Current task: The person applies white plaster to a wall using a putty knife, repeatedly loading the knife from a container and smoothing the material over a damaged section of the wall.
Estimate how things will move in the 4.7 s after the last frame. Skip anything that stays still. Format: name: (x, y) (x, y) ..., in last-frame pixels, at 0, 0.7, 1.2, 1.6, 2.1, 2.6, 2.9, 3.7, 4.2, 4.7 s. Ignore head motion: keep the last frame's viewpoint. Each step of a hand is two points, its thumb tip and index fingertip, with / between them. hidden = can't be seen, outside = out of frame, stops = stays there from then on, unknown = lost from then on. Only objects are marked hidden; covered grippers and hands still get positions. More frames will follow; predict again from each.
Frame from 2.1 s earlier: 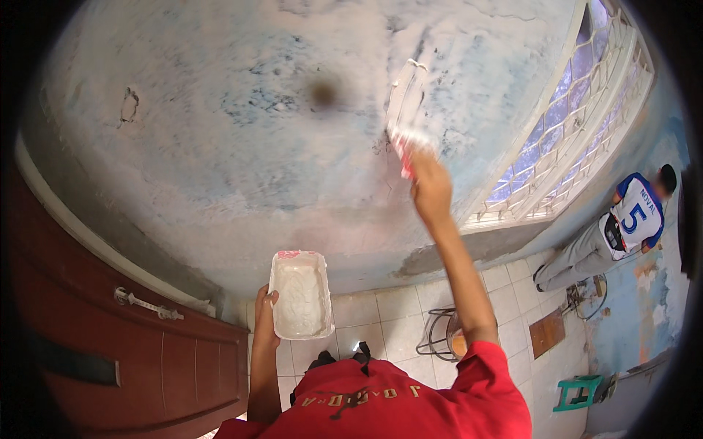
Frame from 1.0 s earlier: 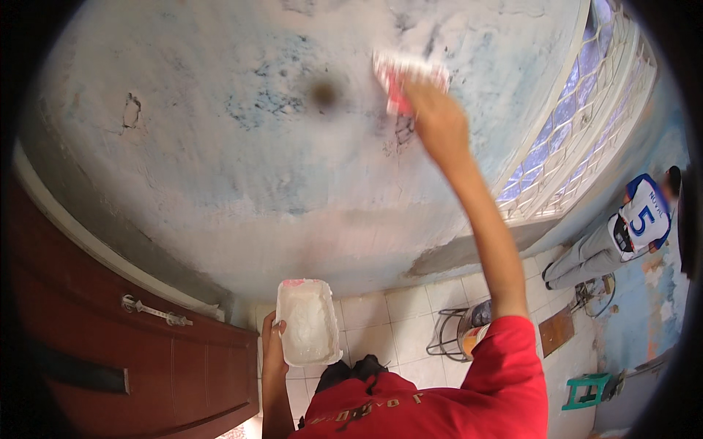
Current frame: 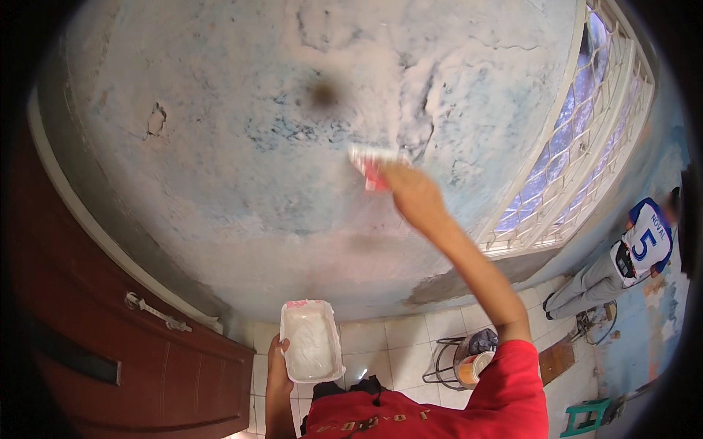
pink rectangular plaster container: (311, 341) (276, 339) (276, 352) (275, 352) (276, 356) (280, 357) (283, 359) (314, 381) (322, 396) (314, 393)
red putty knife: (378, 167) (362, 207) (362, 259) (360, 208) (379, 226) (379, 208) (363, 267) (407, 245) (390, 264) (417, 257)
left hand: (286, 340)/(290, 331) (249, 337)/(257, 327) (254, 348)/(259, 343) (250, 347)/(257, 342) (255, 350)/(262, 347) (258, 352)/(265, 347) (257, 355)/(269, 351) (292, 379)/(298, 370) (300, 396)/(306, 387) (293, 392)/(298, 385)
right hand: (398, 182)/(383, 166) (376, 221)/(367, 207) (369, 271)/(363, 257) (365, 227)/(359, 209) (383, 246)/(379, 228) (382, 228)/(378, 209) (369, 277)/(363, 264) (415, 259)/(410, 243) (399, 278)/(394, 264) (422, 268)/(420, 253)

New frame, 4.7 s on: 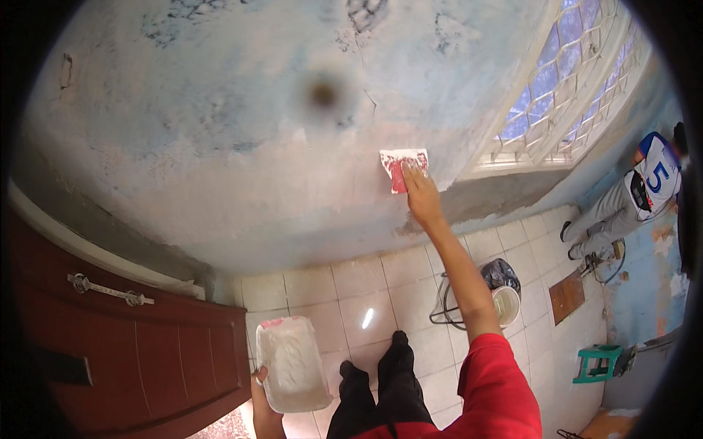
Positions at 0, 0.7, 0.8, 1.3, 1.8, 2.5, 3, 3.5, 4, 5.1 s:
pink rectangular plaster container: (292, 364) (304, 361) (306, 359) (328, 342) (322, 345) (345, 322) (336, 330) (328, 341) (341, 333) (455, 273)
red putty knife: (403, 168) (406, 143) (432, 108) (443, 101) (439, 125) (473, 80) (466, 121) (458, 136) (436, 197) (502, 231)
left hand: (262, 368)/(273, 355) (272, 368)/(282, 351) (276, 365)/(287, 351) (298, 347)/(310, 332) (291, 350)/(303, 335) (315, 331)/(323, 314) (306, 334)/(310, 320) (299, 346)/(306, 333) (311, 333)/(316, 326) (429, 288)/(405, 269)
right hand: (412, 182)/(406, 163) (423, 166)/(414, 142) (439, 137)/(432, 111) (452, 130)/(446, 103) (455, 147)/(448, 123) (484, 107)/(481, 81) (467, 148)/(466, 122) (469, 162)/(466, 137) (441, 209)/(438, 194) (503, 259)/(501, 235)

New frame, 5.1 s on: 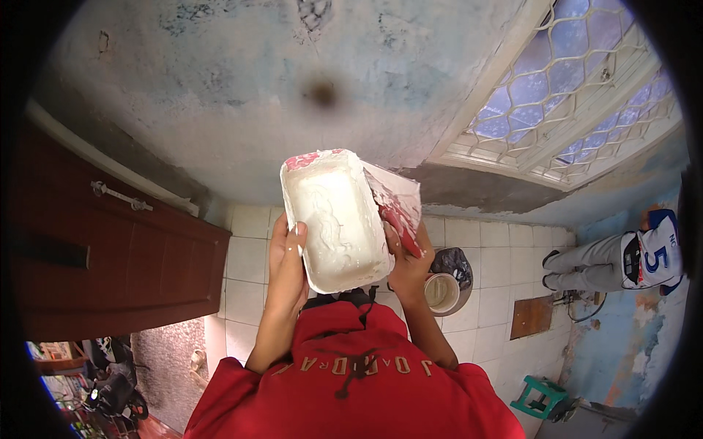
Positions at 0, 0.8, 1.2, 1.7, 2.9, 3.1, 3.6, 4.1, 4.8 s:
pink rectangular plaster container: (336, 221) (334, 221) (329, 207) (290, 199) (286, 180) (289, 173) (296, 163) (281, 166) (280, 183)
red putty knife: (397, 205) (418, 176) (380, 183) (376, 154) (345, 198) (335, 218) (360, 197) (409, 54) (386, 90)
left hand: (299, 219)/(305, 207) (301, 216)/(307, 204) (296, 205)/(297, 194) (257, 191)/(267, 176) (280, 159)/(275, 145) (279, 155)/(274, 143) (267, 148)/(279, 153) (248, 157)/(264, 158) (250, 175)/(267, 174)
right hand: (389, 228)/(394, 208) (425, 188)/(425, 181) (366, 207)/(373, 186) (385, 163)/(385, 157) (349, 182)/(351, 183) (338, 201)/(336, 203) (367, 189)/(357, 190) (407, 81)/(405, 52) (393, 112)/(385, 88)

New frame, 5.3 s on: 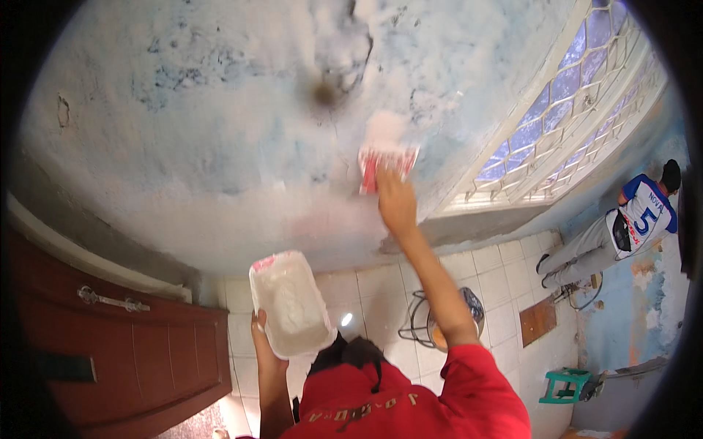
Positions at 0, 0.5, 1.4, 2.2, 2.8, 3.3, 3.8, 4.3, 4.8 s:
pink rectangular plaster container: (291, 304) (292, 329) (263, 329) (255, 326) (265, 327) (299, 323) (332, 318) (322, 323) (287, 323)
red putty knife: (386, 167) (388, 123) (407, 142) (376, 213) (384, 207) (421, 204) (426, 189) (415, 168) (447, 116)
left hand: (261, 312)/(269, 298) (262, 341)/(275, 323) (232, 341)/(247, 321) (224, 335)/(240, 316) (233, 340)/(249, 317) (268, 337)/(279, 314) (302, 338)/(306, 312) (293, 339)/(299, 314) (257, 336)/(269, 312)
right hand: (385, 192)/(380, 169) (390, 157)/(386, 129) (412, 175)/(408, 149) (383, 224)/(378, 204) (398, 219)/(392, 201) (429, 210)/(427, 191) (436, 200)/(433, 179) (421, 185)/(417, 163) (456, 144)/(451, 121)

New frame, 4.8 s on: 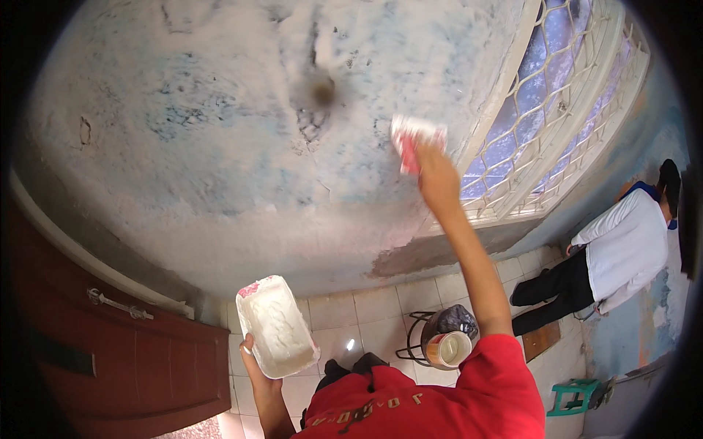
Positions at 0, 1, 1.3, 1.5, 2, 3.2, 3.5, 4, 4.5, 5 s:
pink rectangular plaster container: (277, 327) (263, 321) (269, 322) (269, 323) (260, 326) (247, 331) (248, 333) (269, 342) (270, 345) (243, 329)
red putty knife: (416, 140) (464, 79) (403, 177) (403, 68) (341, 141) (344, 127) (338, 226) (332, 297) (275, 341) (231, 321)
left hand: (248, 335)/(262, 318) (231, 329)/(247, 313) (236, 329)/(254, 313) (234, 331)/(253, 315) (230, 334)/(249, 320) (216, 339)/(236, 325) (218, 340)/(237, 325) (239, 352)/(252, 333) (261, 365)/(243, 336) (226, 339)/(232, 314)
right hand: (427, 165)/(420, 145) (470, 114)/(464, 89) (423, 188)/(415, 169) (413, 111)/(406, 85) (360, 175)/(349, 148) (356, 164)/(348, 138) (347, 236)/(342, 218) (347, 301)/(342, 292) (291, 357)/(286, 341) (233, 334)/(234, 318)

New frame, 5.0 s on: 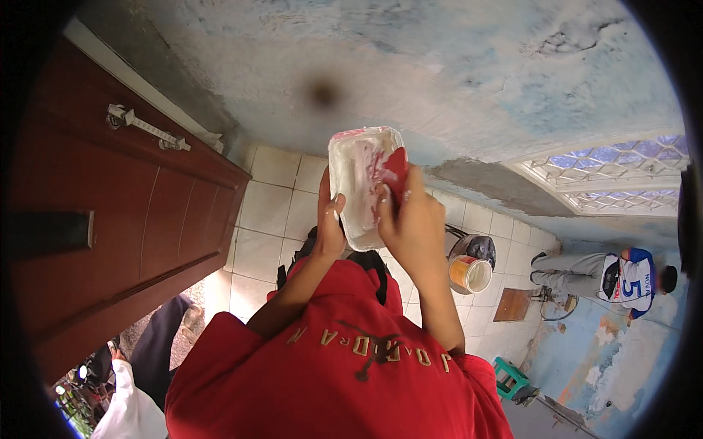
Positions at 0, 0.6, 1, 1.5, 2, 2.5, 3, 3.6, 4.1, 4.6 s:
pink rectangular plaster container: (364, 187) (371, 176) (369, 180) (363, 172) (345, 169) (343, 173) (343, 177) (328, 189) (316, 222) (257, 227)
red putty knife: (386, 176) (391, 152) (374, 171) (381, 161) (371, 159) (360, 158) (343, 166) (387, 184) (393, 185) (351, 39)
left hand: (342, 196)/(343, 162) (348, 186)/(340, 148) (342, 186)/(335, 148) (335, 182)/(336, 142) (329, 183)/(308, 144) (321, 178)/(322, 151) (316, 180)/(315, 152) (294, 192)/(300, 164) (285, 229)/(292, 205) (222, 235)/(242, 216)
right hand: (381, 193)/(395, 173) (391, 169)/(401, 155) (380, 181)/(380, 173) (389, 185)/(389, 172) (370, 179)/(378, 163) (355, 169)/(363, 159) (347, 186)/(355, 169) (397, 176)/(396, 176) (406, 181)/(401, 177) (344, 65)/(352, 43)

